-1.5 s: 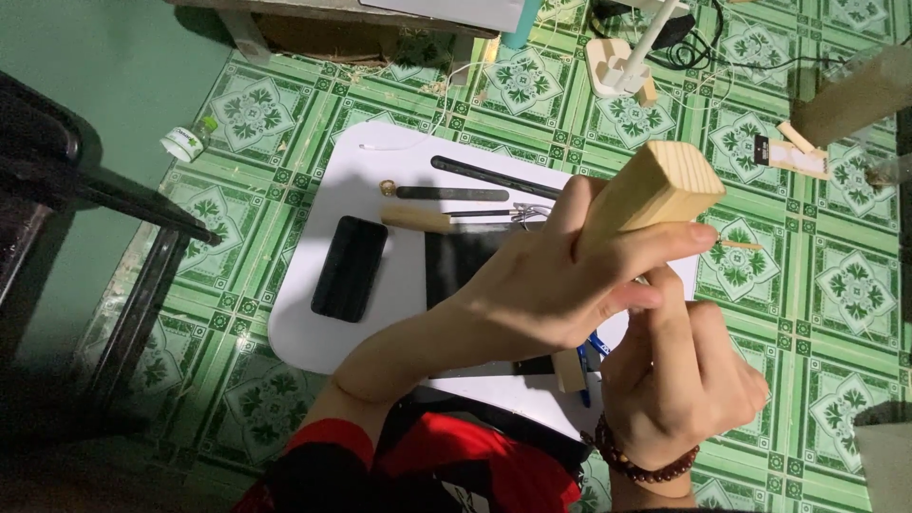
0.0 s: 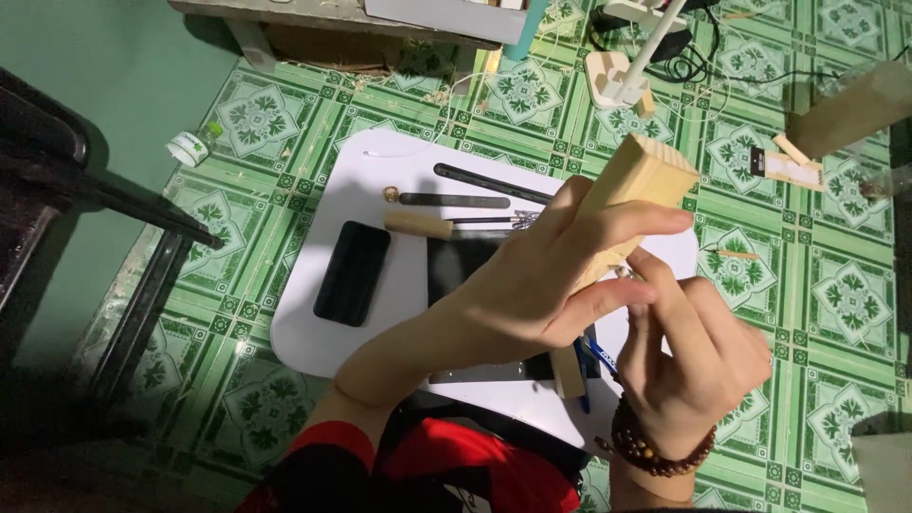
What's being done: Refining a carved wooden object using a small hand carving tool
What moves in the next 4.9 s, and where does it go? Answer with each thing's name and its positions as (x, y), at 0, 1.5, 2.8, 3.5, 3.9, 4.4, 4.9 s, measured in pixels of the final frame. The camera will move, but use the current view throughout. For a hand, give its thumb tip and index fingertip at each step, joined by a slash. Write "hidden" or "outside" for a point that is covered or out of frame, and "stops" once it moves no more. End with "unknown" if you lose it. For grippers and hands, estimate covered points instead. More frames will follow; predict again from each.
long pale wooden block: (624, 211) (640, 235) (634, 222) (623, 219) (634, 233) stops
small metal carving knife: (627, 275) (638, 298) (629, 284) (636, 276) (641, 295) (638, 298) (631, 307)
left hand: (651, 295)/(670, 226) (659, 324)/(675, 275) (655, 309)/(670, 252) (654, 298)/(669, 240) (662, 313)/(674, 271) (650, 340)/(673, 259) (651, 333)/(669, 263)
right hand: (638, 274)/(638, 252) (652, 290)/(656, 269) (641, 274)/(645, 267) (661, 262)/(652, 248) (646, 288)/(650, 266) (647, 289)/(649, 270) (639, 306)/(643, 280)

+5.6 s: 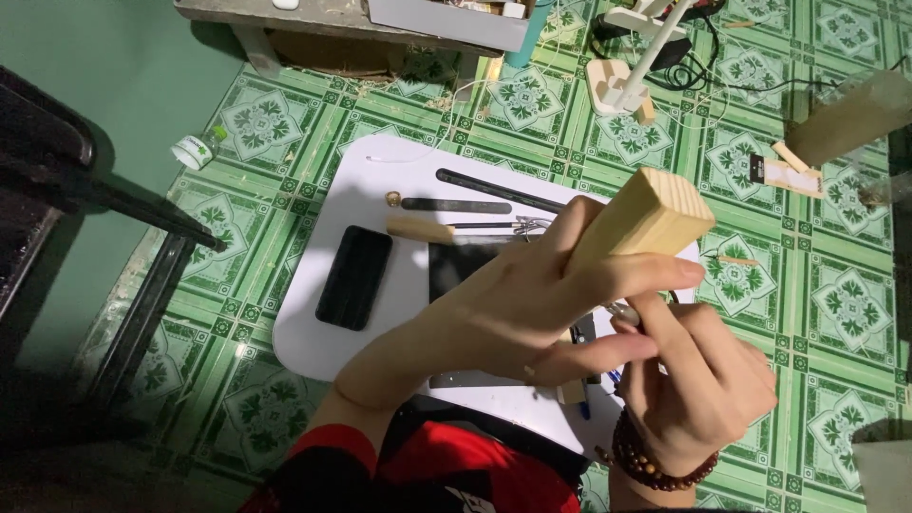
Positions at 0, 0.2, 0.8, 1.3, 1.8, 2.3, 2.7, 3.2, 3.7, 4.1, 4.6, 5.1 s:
long pale wooden block: (633, 238) (632, 230) (639, 230) (646, 207) (633, 231) (637, 238) (637, 228) (644, 232) (631, 216) (628, 221) (633, 224) (635, 224)
small metal carving knife: (626, 312) (629, 300) (628, 300) (636, 286) (626, 299) (642, 300) (631, 302) (636, 301) (633, 281) (636, 290) stops
left hand: (645, 346)/(677, 274) (645, 313)/(666, 257) (658, 323)/(663, 281) (659, 309)/(659, 273) (651, 323)/(660, 257) (656, 321)/(665, 282) (657, 320)/(671, 265) (659, 333)/(660, 277) (659, 306)/(668, 238) (651, 312)/(665, 245) (653, 305)/(656, 254) (665, 311)/(665, 255)
right hand: (631, 310)/(637, 289) (647, 290)/(646, 276) (657, 286)/(652, 273) (656, 271)/(668, 250) (645, 281)/(641, 276) (660, 287)/(663, 269) (657, 284)/(647, 274) (661, 283)/(654, 269) (645, 276)/(640, 260) (648, 284)/(648, 263) (660, 275)/(656, 261) (654, 287)/(654, 270)

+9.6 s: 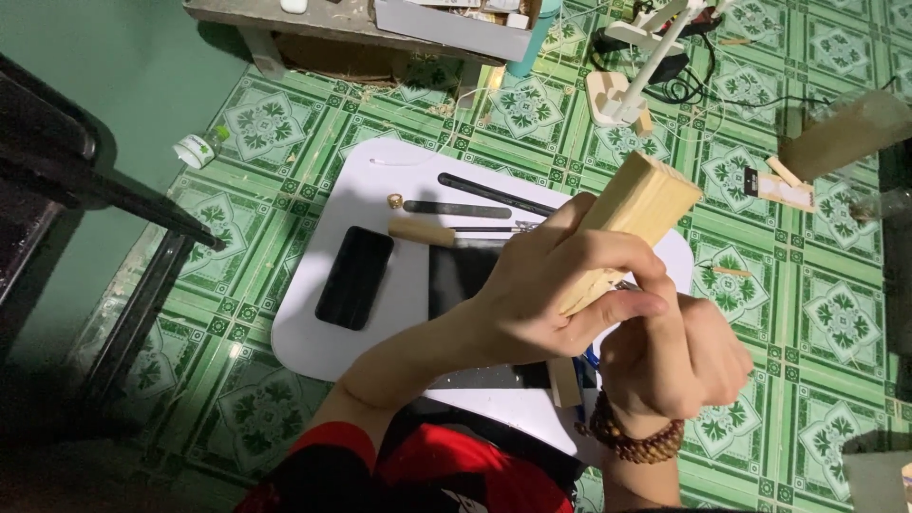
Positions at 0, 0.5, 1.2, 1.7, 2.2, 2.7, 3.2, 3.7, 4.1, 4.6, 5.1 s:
long pale wooden block: (628, 227) (621, 216) (631, 230) (633, 239) (635, 247) (638, 254) (638, 253) (635, 245) (638, 247) (640, 247) (636, 241)
small metal carving knife: (627, 285) (621, 269) (629, 287) (633, 295) (634, 307) (634, 310) (631, 314) (631, 307) (639, 301) (644, 305) (636, 300)
left hand: (660, 304)/(642, 264) (648, 279)/(648, 245) (660, 299)/(645, 266) (662, 314)/(663, 266) (662, 336)/(661, 278) (664, 334)/(659, 301) (663, 346)/(667, 297) (659, 336)/(668, 284) (664, 325)/(670, 284) (668, 320)/(666, 289) (664, 318)/(661, 290)
right hand: (658, 276)/(646, 287) (650, 267)/(632, 266) (648, 286)/(632, 284) (638, 298)/(639, 277) (639, 305)/(636, 287) (649, 303)/(636, 314) (652, 302)/(636, 307) (644, 294)/(641, 289) (665, 289)/(646, 289) (672, 308)/(649, 321) (664, 298)/(645, 287)

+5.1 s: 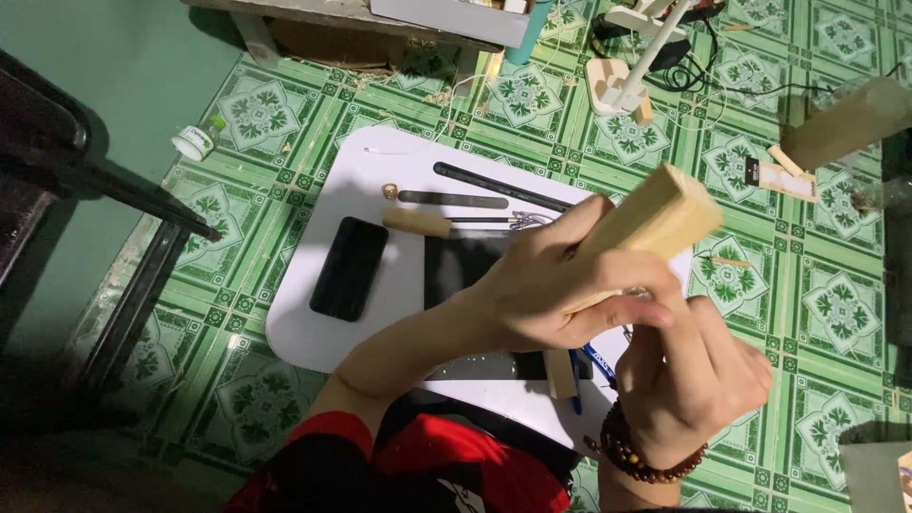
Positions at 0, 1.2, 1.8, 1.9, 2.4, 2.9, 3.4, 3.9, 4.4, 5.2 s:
long pale wooden block: (640, 234) (643, 237) (639, 235) (641, 235) (643, 226) (644, 229) (640, 234) (661, 265) (659, 251) (644, 250)
small metal carving knife: (638, 294) (632, 303) (631, 297) (631, 299) (642, 286) (642, 293) (630, 306) (712, 339) (719, 316) (642, 323)
left hand: (667, 312)/(666, 284) (666, 334)/(664, 277) (666, 324)/(670, 274) (666, 322)/(672, 278) (673, 307)/(670, 266) (665, 313)/(672, 274) (668, 331)/(674, 266) (613, 359)/(713, 297) (630, 333)/(701, 244) (639, 346)/(681, 289)
right hand: (668, 292)/(648, 280) (639, 287)/(642, 286) (656, 287)/(648, 273) (644, 288)/(641, 280) (666, 284)/(655, 278) (661, 285)/(649, 274) (634, 306)/(630, 310) (661, 334)/(700, 293) (662, 298)/(683, 279) (638, 314)/(643, 309)

